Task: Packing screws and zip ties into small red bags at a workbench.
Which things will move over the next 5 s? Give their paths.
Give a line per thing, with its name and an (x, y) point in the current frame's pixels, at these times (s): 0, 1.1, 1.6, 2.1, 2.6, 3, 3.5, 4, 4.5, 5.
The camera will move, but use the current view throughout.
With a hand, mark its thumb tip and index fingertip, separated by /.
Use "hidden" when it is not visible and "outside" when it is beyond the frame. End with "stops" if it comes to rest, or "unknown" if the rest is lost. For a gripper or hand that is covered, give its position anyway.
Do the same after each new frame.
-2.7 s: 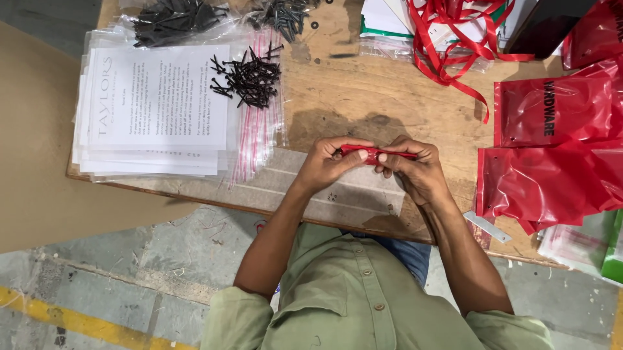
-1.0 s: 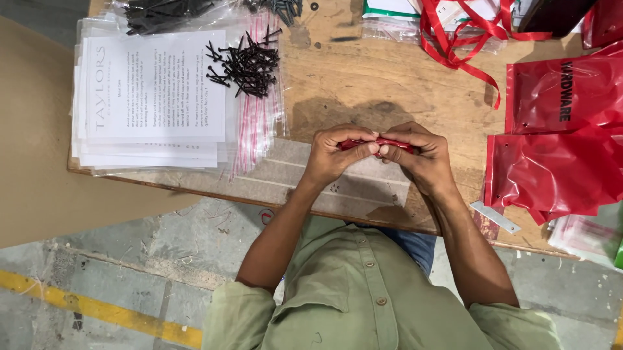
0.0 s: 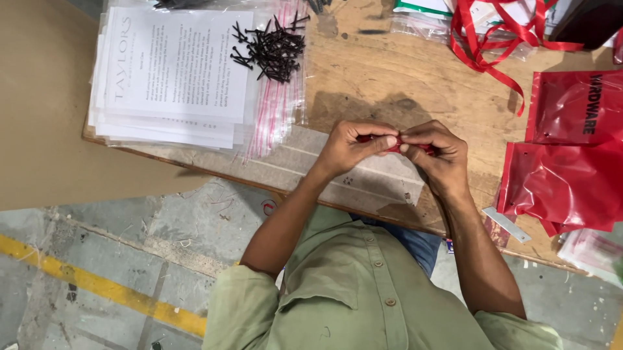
rolled red plastic hardware bag: (397, 145) (377, 174) (357, 193) (200, 204) (203, 218) (331, 238) (431, 186) (410, 122) (429, 149) (382, 134)
long red ribbon strip: hidden hidden hidden hidden (280, 203) (353, 205) (347, 164) (325, 145) (321, 153) (324, 136)
left hand: (389, 141)/(396, 133) (367, 186)/(367, 173) (347, 205)/(346, 194) (190, 218)/(157, 207) (192, 230)/(168, 217) (313, 234)/(311, 197) (423, 179)/(427, 149) (400, 121)/(399, 108) (416, 145)/(420, 130) (396, 137)/(395, 119)
right hand: (401, 151)/(404, 140) (391, 172)/(390, 166) (371, 187)/(368, 178) (308, 209)/(303, 176) (282, 210)/(284, 208) (388, 226)/(380, 226) (449, 161)/(444, 155) (454, 142)/(452, 135) (421, 134)/(413, 134) (408, 136)/(397, 121)

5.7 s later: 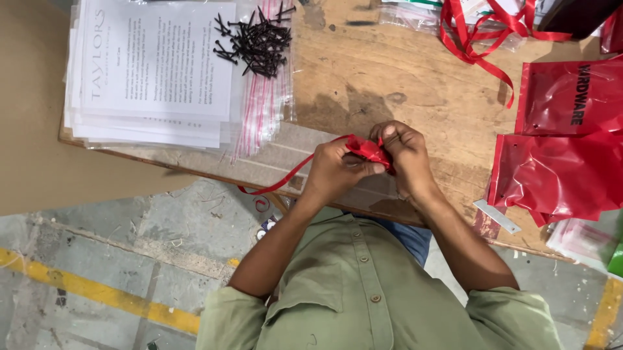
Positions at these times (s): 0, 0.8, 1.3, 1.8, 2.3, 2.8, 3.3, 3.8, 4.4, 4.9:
rolled red plastic hardware bag: (370, 153) (370, 157) (383, 153) (381, 152) (377, 149) (367, 145) (385, 133) (372, 137) (378, 128) (404, 130)
long red ribbon strip: (297, 169) (298, 173) (305, 175) (307, 173) (297, 168) (287, 165) (290, 165) (295, 176) (315, 161) (335, 162)
left hand: (381, 169)/(377, 153) (373, 168)/(371, 156) (388, 160)/(386, 153) (384, 159)/(387, 154) (380, 156)/(375, 147) (358, 155)/(366, 148) (374, 138)/(376, 130) (377, 143)/(375, 140) (382, 160)/(385, 143) (405, 154)/(404, 143)
right hand: (386, 124)/(375, 138) (384, 153)/(376, 130) (393, 132)/(395, 139) (397, 128)/(398, 135) (392, 129)/(387, 130) (382, 168)/(365, 160) (392, 150)/(384, 142) (388, 150)/(386, 140) (395, 136)/(398, 129) (414, 132)/(417, 130)

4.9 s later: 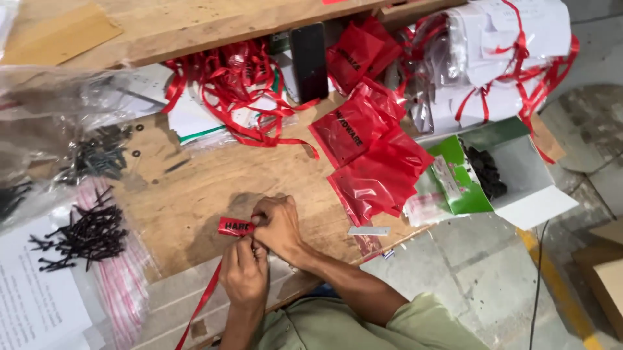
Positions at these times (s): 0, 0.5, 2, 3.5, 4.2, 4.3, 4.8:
rolled red plastic hardware bag: (245, 227) (236, 235) (229, 253) (224, 243) (218, 247) (227, 244) (228, 247)
long red ribbon strip: (207, 292) (186, 310) outside (173, 316) (175, 333) (185, 322) (188, 323)
left hand: (258, 243)/(251, 237) (248, 241)/(243, 237) (227, 250)/(234, 253) (232, 258)/(226, 245) (232, 269)/(230, 255) (239, 265)/(236, 260) (236, 243)/(234, 238)
right hand: (255, 223)/(256, 220) (256, 232)/(253, 227) (247, 245)/(239, 247) (232, 240)/(223, 238) (239, 243)/(226, 239) (249, 246)/(233, 235) (243, 262)/(230, 239)

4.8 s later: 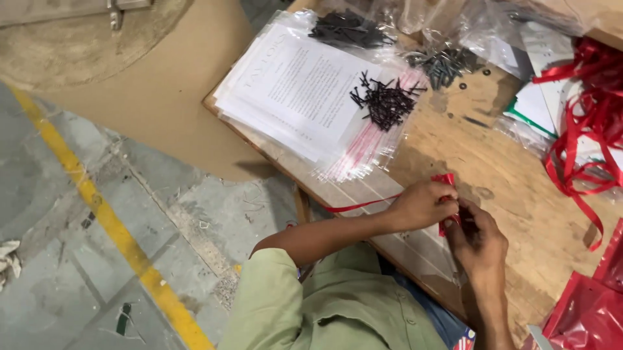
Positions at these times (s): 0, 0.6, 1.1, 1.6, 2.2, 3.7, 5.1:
rolled red plastic hardware bag: (448, 202) (448, 193) (449, 204) (447, 202) (452, 203) (451, 219) (461, 227)
long red ribbon strip: (370, 203) (364, 202) (365, 201) (357, 199) (378, 198) (360, 205) (366, 203)
left hand: (454, 207)/(452, 203) (451, 206)/(453, 207) (452, 202)/(455, 204) (446, 198)/(447, 201) (453, 212)/(450, 207) (446, 218)/(449, 210) (451, 232)/(442, 226)
right hand: (446, 222)/(460, 200) (451, 210)/(462, 204) (460, 210)/(465, 202) (472, 204)/(468, 202) (464, 209)/(463, 203) (459, 214)/(464, 212) (480, 216)/(481, 222)

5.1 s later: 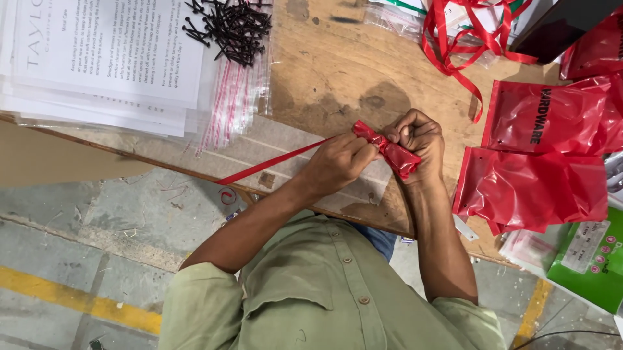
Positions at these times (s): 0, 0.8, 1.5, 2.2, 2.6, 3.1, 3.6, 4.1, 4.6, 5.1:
rolled red plastic hardware bag: (386, 148) (378, 137) (371, 128) (367, 137) (373, 148) (372, 150) (367, 130) (367, 131) (361, 131) (356, 128)
long red ribbon strip: (282, 158) (287, 153) (281, 174) (281, 168) (287, 168) (286, 169) (277, 169) (272, 171) stops
left hand: (377, 158)/(366, 155) (373, 151)/(368, 144) (364, 133)/(370, 134) (362, 139)/(365, 129) (370, 138)/(377, 128) (369, 141)/(374, 132) (358, 139)/(359, 129) (359, 138)/(361, 131) (352, 138)/(353, 130) (355, 139)/(350, 132)
right hand: (402, 129)/(405, 134) (394, 138)/(398, 134) (375, 146)/(374, 142) (377, 147)/(373, 132) (379, 131)/(376, 125) (370, 138)/(369, 125) (376, 149)/(378, 137) (372, 147)/(375, 133) (376, 137)/(383, 136) (361, 150)/(367, 126)

